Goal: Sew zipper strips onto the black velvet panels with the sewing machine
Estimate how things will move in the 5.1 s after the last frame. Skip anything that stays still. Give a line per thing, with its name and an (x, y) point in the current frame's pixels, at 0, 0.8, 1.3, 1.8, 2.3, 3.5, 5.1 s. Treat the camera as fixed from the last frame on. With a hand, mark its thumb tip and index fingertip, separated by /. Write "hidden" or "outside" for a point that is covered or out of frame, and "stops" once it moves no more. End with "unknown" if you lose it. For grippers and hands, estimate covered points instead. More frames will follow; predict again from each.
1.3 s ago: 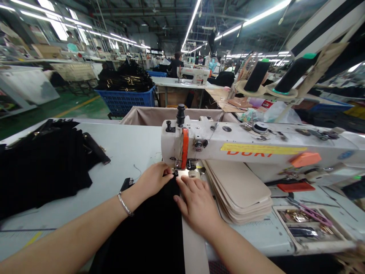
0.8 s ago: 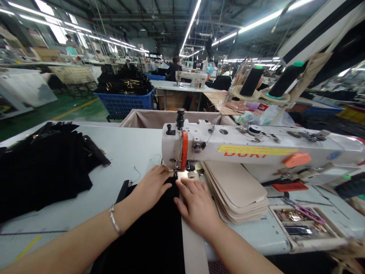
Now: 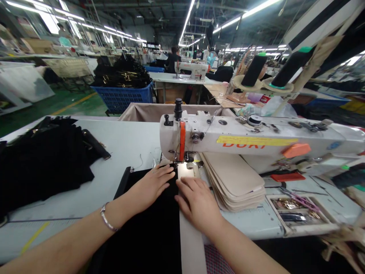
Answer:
black velvet panel with zipper strip: (149, 227) (144, 217) (143, 201) (146, 182) (146, 175) (149, 145) hidden
beige rounded panel: (190, 234) (189, 219) (186, 202) (184, 187) (183, 181) (183, 166) hidden
left hand: (168, 187)/(176, 178) (161, 257)/(179, 234) (164, 225)/(179, 209) (157, 224)/(177, 220) (156, 217)/(175, 213) (166, 169)/(174, 169) (161, 173)/(165, 162)
right hand: (178, 200)/(176, 185) outside/(177, 270) (185, 251)/(175, 241) (180, 228)/(174, 216) (186, 221)/(175, 210) (182, 181)/(177, 171) (231, 191)/(227, 180)

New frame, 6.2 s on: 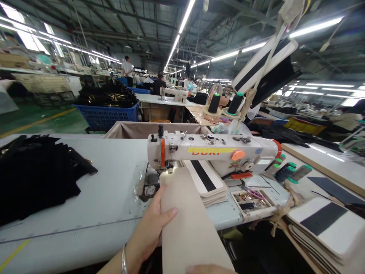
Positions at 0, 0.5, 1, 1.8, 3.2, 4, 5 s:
beige rounded panel: (185, 228) (161, 234) (160, 219) (156, 215) (158, 222) (171, 219) (168, 198)
black velvet panel with zipper strip: (39, 175) (39, 175) (39, 175) (10, 178) (99, 215) (137, 224) (136, 208)
left hand: (174, 203)/(165, 186) (154, 208)/(157, 199) (159, 193)/(164, 183) (63, 203)/(73, 183) (124, 168)/(126, 169) (156, 176)/(156, 177) (149, 235)/(161, 215)

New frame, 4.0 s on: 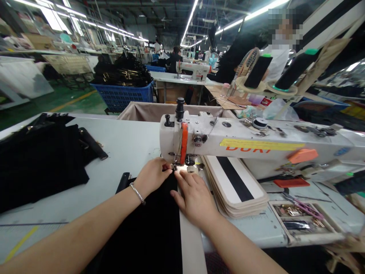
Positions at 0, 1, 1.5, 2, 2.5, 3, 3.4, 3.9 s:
beige rounded panel: (190, 236) (187, 209) (189, 224) (188, 219) (186, 197) (185, 185) (185, 177) (183, 170)
black velvet panel with zipper strip: (147, 232) (144, 220) (141, 240) (138, 225) (140, 191) (146, 173) (146, 162) (148, 149)
left hand: (170, 169)/(171, 170) (161, 250)/(176, 225) outside (165, 238)/(183, 220) (165, 235)/(179, 228) (160, 210)/(175, 212) (162, 193)/(173, 195) (164, 175)/(173, 177)
right hand: (173, 192)/(176, 173) (177, 238)/(176, 218) outside unknown

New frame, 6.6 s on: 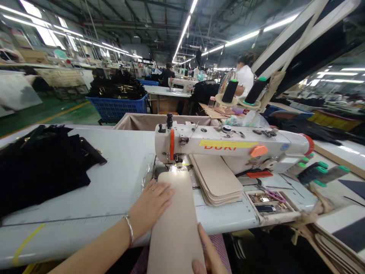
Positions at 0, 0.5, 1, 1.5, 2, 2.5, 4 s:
beige rounded panel with black stripe: (176, 227) (168, 218) (166, 214) (163, 215) (165, 219) (167, 218) (180, 219)
black velvet panel with zipper strip: (46, 167) (46, 167) (46, 167) (37, 167) (102, 195) (114, 224) (143, 227)
left hand: (169, 203)/(177, 193) (166, 193)/(170, 183) (154, 192)/(161, 181) (59, 189)/(73, 174) (87, 220)/(103, 199) (137, 168)/(133, 165) (163, 185)/(168, 179)

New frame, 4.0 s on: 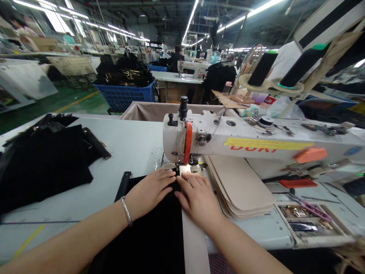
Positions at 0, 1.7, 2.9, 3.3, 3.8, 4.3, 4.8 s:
beige rounded panel with black stripe: (194, 240) (192, 222) (188, 188) (187, 179) (186, 173) (186, 168) (186, 167)
black velvet panel with zipper strip: (149, 234) (146, 223) (149, 177) (149, 165) (149, 153) (149, 145) (149, 144)
left hand: (172, 188)/(177, 180) (168, 235)/(184, 215) (163, 216)/(175, 221) (166, 198)/(176, 201) (167, 180)/(176, 182) (168, 167)/(176, 169) (167, 168)/(175, 170)
right hand: (178, 193)/(177, 178) (186, 267)/(177, 271) (189, 228)/(178, 217) (192, 209)/(180, 201) (189, 191)/(180, 182) (185, 181)/(180, 171) (185, 181)/(180, 172)

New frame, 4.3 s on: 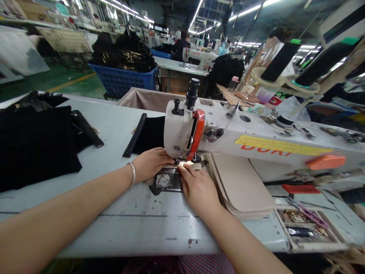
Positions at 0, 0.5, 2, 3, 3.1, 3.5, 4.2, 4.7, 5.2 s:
beige rounded panel: (242, 181) (242, 181) (242, 185) (174, 239) (173, 237) (174, 226) (167, 229) (169, 231) (169, 232)
black velvet panel with zipper strip: (35, 146) (35, 146) (35, 146) (35, 146) (35, 146) (35, 146) (35, 146) (25, 145) (21, 145)
left hand: (166, 161)/(175, 164) (166, 162)/(174, 165) (154, 174)/(157, 156) (169, 200)/(180, 187) (170, 200)/(180, 186) (172, 191)/(180, 179) (112, 182)/(129, 164) (48, 176)/(60, 154) (6, 167)/(37, 147)
right hand: (184, 178)/(179, 167) (184, 178)/(179, 168) (235, 208)/(246, 179) unknown

